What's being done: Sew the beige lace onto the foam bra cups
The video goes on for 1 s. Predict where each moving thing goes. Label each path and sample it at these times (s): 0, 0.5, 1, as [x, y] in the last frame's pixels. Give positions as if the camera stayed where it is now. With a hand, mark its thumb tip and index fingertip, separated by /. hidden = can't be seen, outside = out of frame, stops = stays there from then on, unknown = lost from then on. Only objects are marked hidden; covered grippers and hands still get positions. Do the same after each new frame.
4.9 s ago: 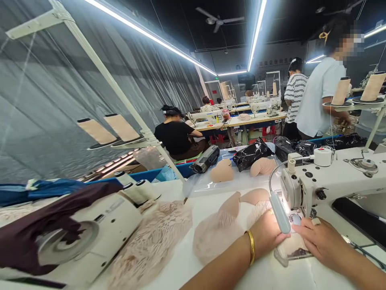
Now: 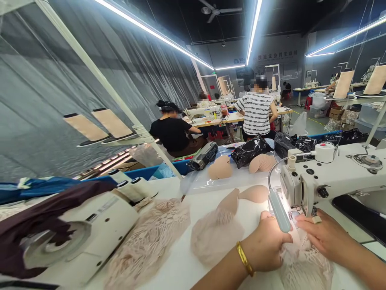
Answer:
beige lace and foam bra cup piece: [303, 261] [301, 258] [297, 244]
right hand: [309, 229]/[298, 231] [310, 235]/[309, 247] [310, 219]/[301, 218]

